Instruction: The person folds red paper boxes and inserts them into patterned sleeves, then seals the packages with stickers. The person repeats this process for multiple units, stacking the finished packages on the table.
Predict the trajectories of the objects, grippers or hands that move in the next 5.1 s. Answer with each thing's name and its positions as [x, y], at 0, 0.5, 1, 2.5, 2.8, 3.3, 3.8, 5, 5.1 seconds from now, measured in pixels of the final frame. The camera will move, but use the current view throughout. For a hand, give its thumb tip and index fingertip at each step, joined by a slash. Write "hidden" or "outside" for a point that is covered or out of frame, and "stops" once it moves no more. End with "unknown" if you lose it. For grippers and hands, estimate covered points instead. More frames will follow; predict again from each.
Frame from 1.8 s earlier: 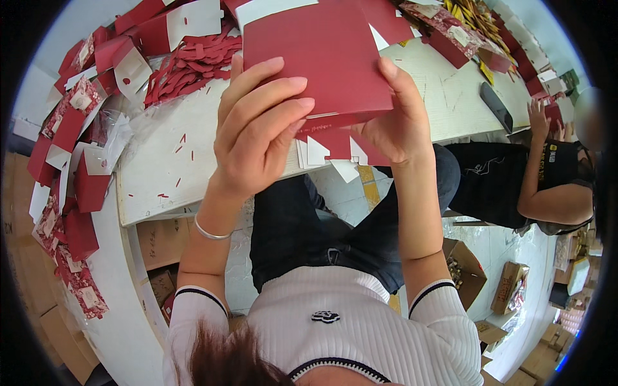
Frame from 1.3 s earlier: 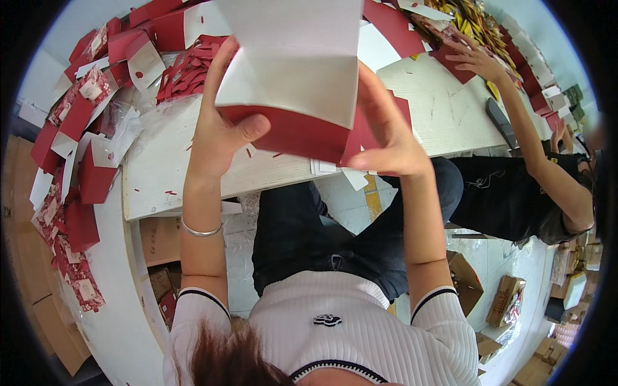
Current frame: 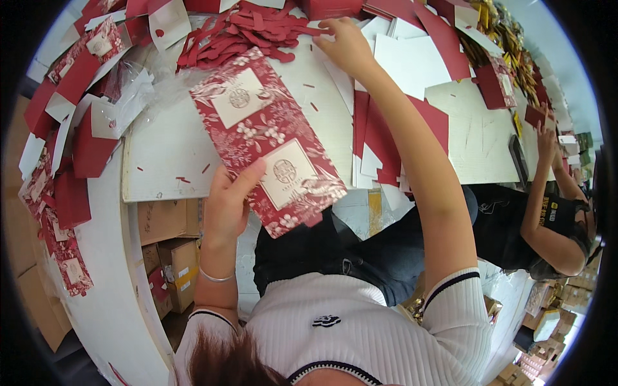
red floral paper gift box: [266, 140] [296, 129] [296, 129] [296, 129] [290, 131] [292, 130] [290, 123] [297, 126] [296, 125]
red paper handle strip: [304, 31] [364, 21] [327, 226] [370, 117] [303, 111] [295, 111] [295, 100] [300, 96] [299, 91]
left hand: [259, 160]/[263, 144] [208, 160]/[260, 178] [323, 183]/[321, 143] [244, 151]/[245, 162] [288, 153]/[292, 144] [277, 147]/[287, 136] [270, 129]/[284, 122] [276, 134]/[288, 136] [276, 135]/[288, 136]
right hand: [316, 39]/[319, 28] [389, 38]/[393, 31] [351, 266]/[353, 257] [367, 129]/[374, 112] [309, 123]/[306, 113] [309, 126]/[299, 120] [295, 108]/[292, 100] [293, 102]/[286, 94] [292, 102]/[284, 92]

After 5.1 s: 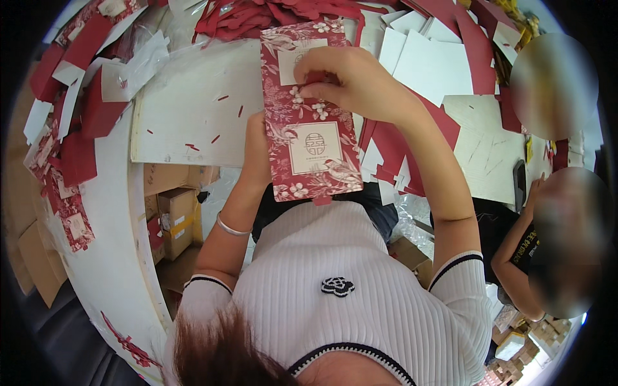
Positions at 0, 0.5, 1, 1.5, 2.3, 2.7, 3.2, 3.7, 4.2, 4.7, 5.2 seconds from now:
red floral paper gift box: [310, 111] [273, 116] [453, 60] [527, 61] stops
red floral paper gift box: [425, 96] [425, 96] [425, 96] [415, 120] [424, 123] [434, 126] [477, 133] [476, 130] [462, 124] [472, 115] [454, 115]
red paper handle strip: [319, 78] [291, 30] hidden hidden hidden hidden hidden hidden hidden hidden hidden
left hand: [289, 114]/[301, 117] [222, 84]/[229, 66] [334, 51]/[353, 47] [369, 159]/[363, 113] [415, 123]/[394, 55] [366, 80]/[369, 68] [456, 136]/[456, 43] [431, 106]/[455, 56] [422, 121]/[435, 109] [456, 108]/[469, 50] [443, 94]/[461, 59]
right hand: [310, 87]/[303, 77] outside [518, 83]/[496, 59] [415, 85]/[423, 86] [433, 31]/outside [449, 168]/[494, 133] [480, 153]/[512, 103] [510, 183]/[514, 111] [466, 144]/[482, 132] [474, 124]/[503, 133] [465, 129]/[494, 114]

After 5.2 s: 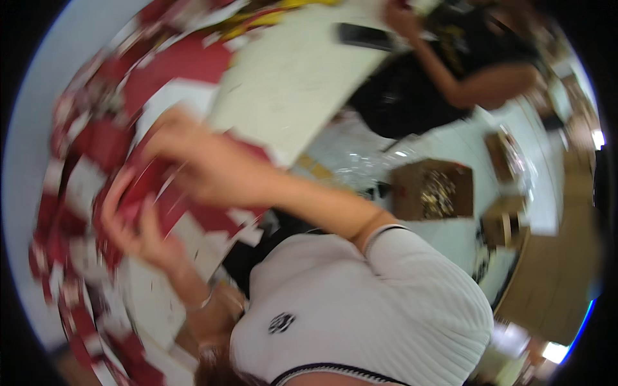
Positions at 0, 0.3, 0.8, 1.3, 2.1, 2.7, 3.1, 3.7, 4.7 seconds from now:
red floral paper gift box: [159, 193] [152, 190] [125, 178] [175, 252] [175, 253] [169, 249] stops
red paper handle strip: [139, 195] [139, 195] [139, 195] [139, 195] [139, 195] [129, 175] [133, 238] [142, 262] [160, 249]
left hand: [147, 194]/[121, 176] [143, 219]/[122, 206] [134, 289]/[105, 271] [159, 252]/[151, 248] [188, 268]/[187, 253] [166, 286]/[177, 282] [153, 261]/[150, 248] [140, 269]/[131, 256] [182, 265]/[174, 254]
right hand: [181, 173]/[150, 162] [176, 177]/[141, 139] [159, 190]/[136, 190] [175, 245]/[150, 229] [195, 254]/[172, 257] [135, 183]/[136, 176] [140, 256]/[133, 251] [149, 259]/[156, 257] [166, 242]/[156, 247]

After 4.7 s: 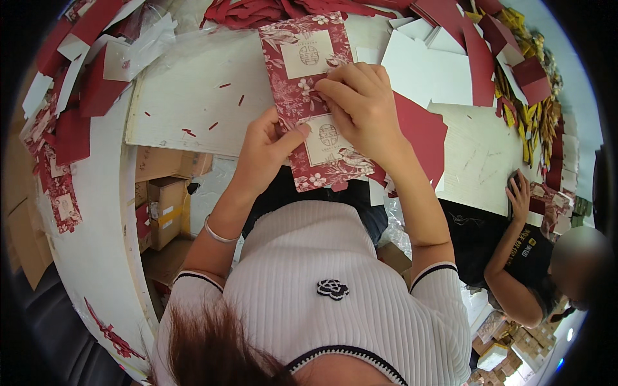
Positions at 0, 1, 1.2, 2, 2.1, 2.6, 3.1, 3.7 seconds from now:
red floral paper gift box: [314, 104] [311, 91] [307, 90] [313, 94] [314, 95] [321, 99] [301, 63] [385, 218]
red paper handle strip: [323, 95] [331, 63] [344, 70] [341, 72] [341, 70] [344, 56] [302, 49] [452, 146]
left hand: [305, 127]/[307, 109] [292, 85]/[300, 77] [294, 80]/[309, 74] [290, 87]/[305, 85] [292, 90]/[307, 88] [287, 106]/[291, 95] [258, 55]/[260, 39] [371, 175]/[395, 167]
right hand: [332, 99]/[324, 87] [317, 70]/[315, 58] [331, 75]/[334, 64] [327, 73]/[331, 68] [325, 74]/[328, 68] [332, 67]/[328, 51] [446, 17]/outside [424, 154]/[421, 142]

